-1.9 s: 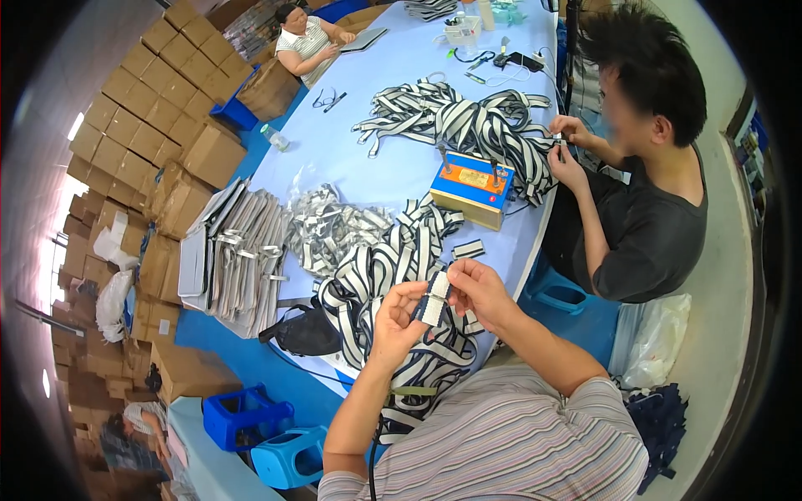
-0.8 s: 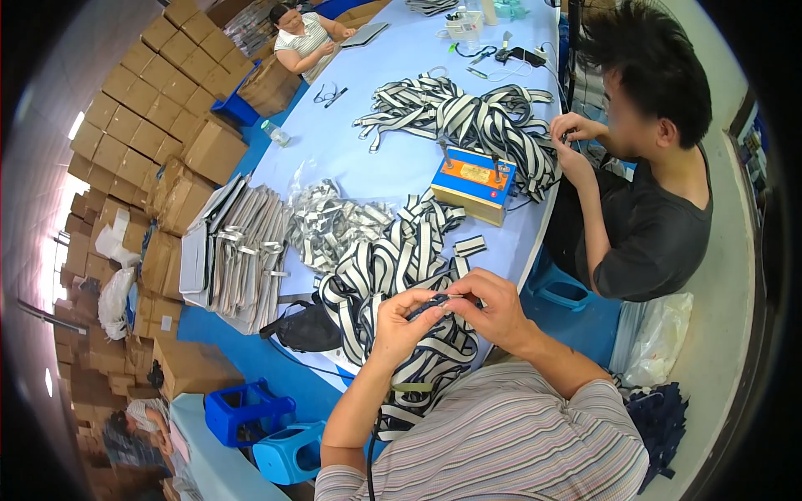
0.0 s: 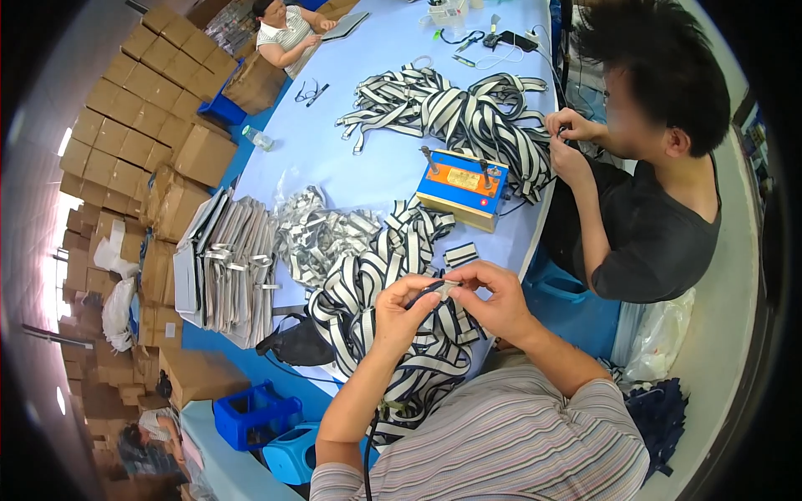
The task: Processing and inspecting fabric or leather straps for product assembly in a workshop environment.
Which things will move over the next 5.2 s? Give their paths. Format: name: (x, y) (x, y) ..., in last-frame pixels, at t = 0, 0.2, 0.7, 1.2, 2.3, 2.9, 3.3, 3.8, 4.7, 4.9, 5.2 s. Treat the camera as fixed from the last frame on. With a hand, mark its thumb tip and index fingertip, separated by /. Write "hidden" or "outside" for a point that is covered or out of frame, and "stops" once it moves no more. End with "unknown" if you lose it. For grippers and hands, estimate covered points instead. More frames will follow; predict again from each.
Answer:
navy and white striped strap: (436, 291) (440, 278) (452, 256) (450, 220) (438, 268) (435, 286) (446, 261) (444, 232) (448, 214) stops
left hand: (435, 295)/(435, 284) (441, 281)/(441, 272) (459, 263)/(455, 253) (453, 215)/(454, 216) (438, 274)/(436, 261) (438, 291)/(434, 281) (440, 252)/(438, 247) (437, 209)/(438, 207) (444, 205)/(442, 197) stops
right hand: (455, 292)/(450, 276) (459, 279)/(456, 266) (471, 252)/(472, 245) (476, 226)/(475, 213) (457, 268)/(457, 258) (448, 285)/(450, 275) (451, 252)/(456, 247) (445, 214)/(446, 215) (450, 207)/(454, 205) (455, 202)/(455, 202) (454, 200)/(453, 200)

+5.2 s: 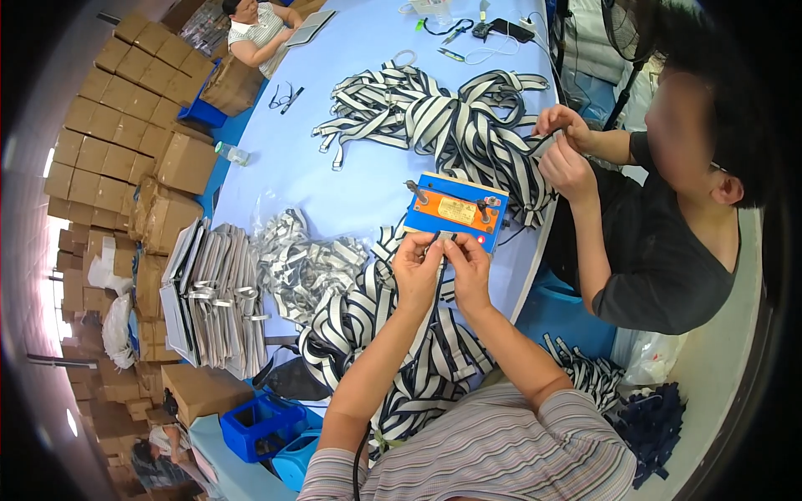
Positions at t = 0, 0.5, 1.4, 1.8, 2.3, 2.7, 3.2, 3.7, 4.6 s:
navy and white striped strap: (444, 256) (442, 241) (446, 238) (444, 238) (445, 238) (447, 238) (444, 236) (437, 288) (393, 388)
left hand: (438, 243)/(435, 239) (437, 210)/(438, 210) (447, 203)/(446, 208) (445, 203)/(446, 208) (445, 202)/(443, 208) (449, 204)/(446, 207) (444, 199)/(446, 205) (438, 277)/(433, 270) (388, 384)/(382, 381)
right hand: (447, 242)/(446, 242) (468, 248)/(464, 241) (480, 258)/(473, 253) (480, 259)/(472, 255) unknown

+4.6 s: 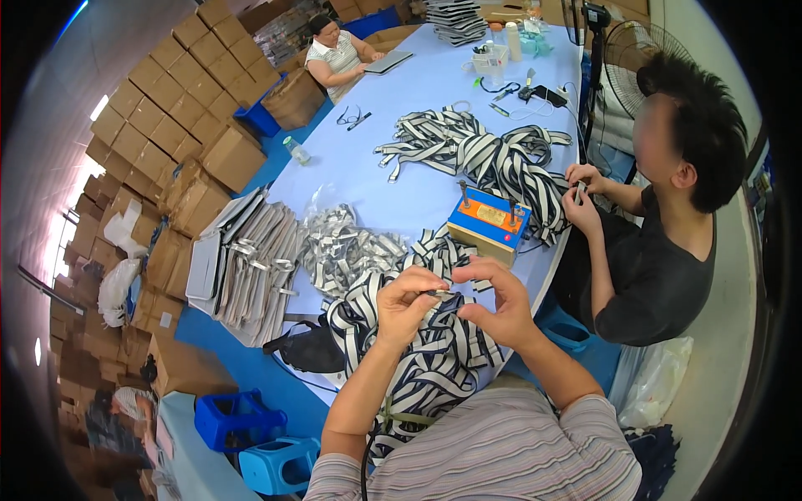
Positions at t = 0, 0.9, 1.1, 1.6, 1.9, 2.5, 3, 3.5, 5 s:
navy and white striped strap: hidden hidden hidden hidden hidden hidden (478, 331) (473, 314) (426, 302)
left hand: (436, 298)/(436, 286) (431, 300)/(437, 288) (433, 303)/(439, 291) (436, 308)/(441, 291) (439, 306)/(445, 289) (436, 306)/(434, 292) (453, 312)/(451, 298) (463, 300)/(451, 304) (420, 290)/(430, 287)
right hand: (459, 312)/(461, 274) (456, 307)/(458, 287) (459, 305)/(456, 293) (462, 305)/(458, 298) (455, 308)/(453, 299) (471, 299)/(471, 267) (487, 327)/(490, 312) (488, 314)/(484, 301) (487, 294)/(485, 286)

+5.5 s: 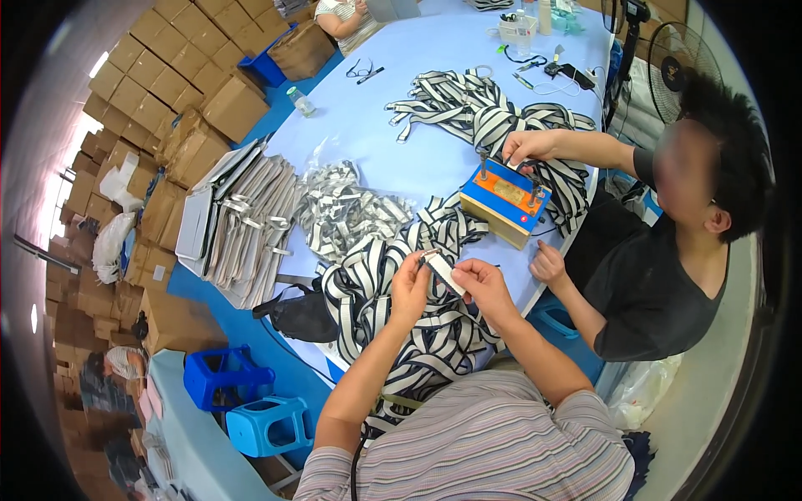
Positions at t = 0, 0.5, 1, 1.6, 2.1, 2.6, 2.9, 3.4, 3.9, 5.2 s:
navy and white striped strap: (442, 272) (447, 274) (446, 273) (445, 278) (448, 283) (450, 286) (451, 285) (452, 285) (455, 280) (499, 191)
left hand: (428, 264)/(432, 254) (433, 274)/(436, 258) (447, 289)/(450, 275) (446, 290)/(446, 278) (450, 293)/(451, 274) (452, 295)/(451, 277) (453, 298)/(451, 277) (449, 292)/(448, 283) (449, 287)/(448, 279) (503, 181)/(503, 182)
right hand: (456, 272)/(452, 275) (459, 270)/(456, 276) (454, 276)/(460, 257) (456, 289)/(458, 248) (460, 286)/(460, 255) (464, 288)/(462, 261) (467, 289)/(463, 264) (464, 292)/(466, 268) (467, 288)/(473, 261) (536, 250)/(545, 234)

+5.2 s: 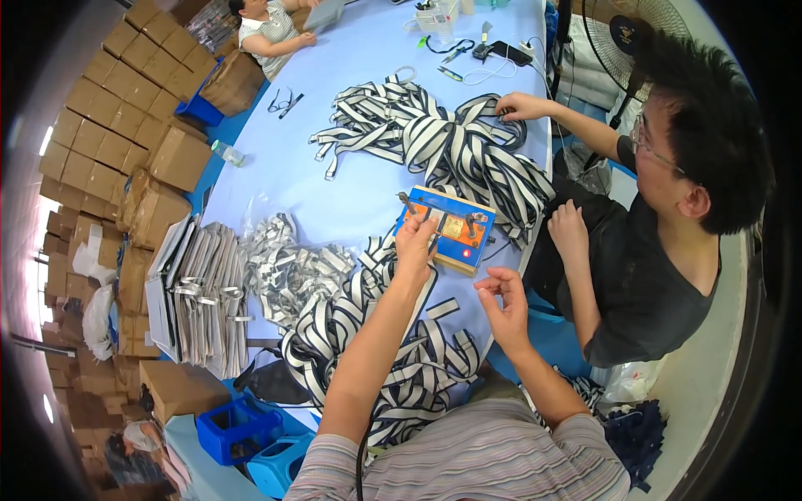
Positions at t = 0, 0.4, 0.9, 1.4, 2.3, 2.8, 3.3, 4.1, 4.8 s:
navy and white striped strap: (432, 228) (434, 227) (437, 227) (442, 228) (444, 232) (446, 233) (443, 228) (442, 227) (356, 312)
left hand: (435, 216)/(435, 217) (436, 215)/(435, 215) (437, 215)/(435, 217) (445, 216)/(439, 222) (444, 219)/(441, 222) (445, 221)/(444, 224) (444, 216)/(442, 218) (451, 225)/(448, 228) (367, 316)/(361, 315)
right hand: (482, 292)/(490, 271) (485, 291)/(491, 272) (482, 296)/(487, 278) (482, 300)/(487, 282) (486, 302)/(492, 285) (488, 302)/(494, 286) (486, 303)/(492, 287) (486, 289)/(491, 273) (396, 306)/(383, 277)

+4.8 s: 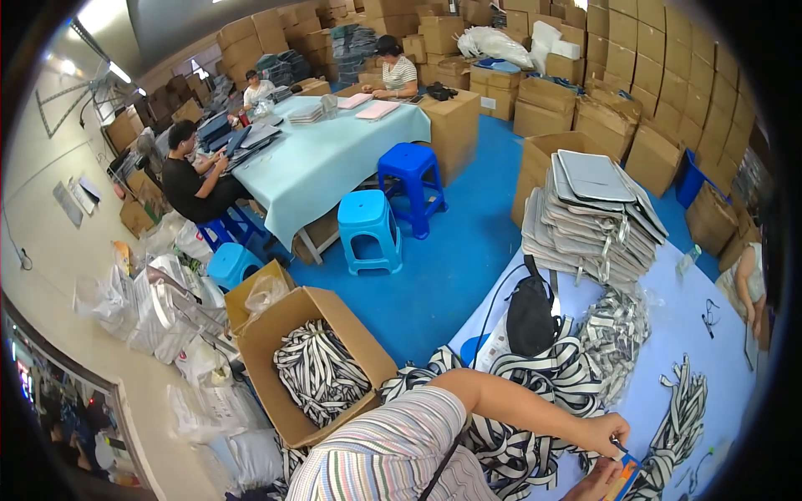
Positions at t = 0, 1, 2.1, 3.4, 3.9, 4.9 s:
navy and white striped strap: (619, 447) (590, 448) (575, 469) (616, 483) stops
left hand: (615, 455)/(615, 449) (581, 449)/(592, 447) (563, 462)/(578, 466) (622, 486)/(623, 487) stops
right hand: (604, 469)/(621, 459) (576, 460)/(612, 464) (572, 482)/(590, 480) outside outside unknown

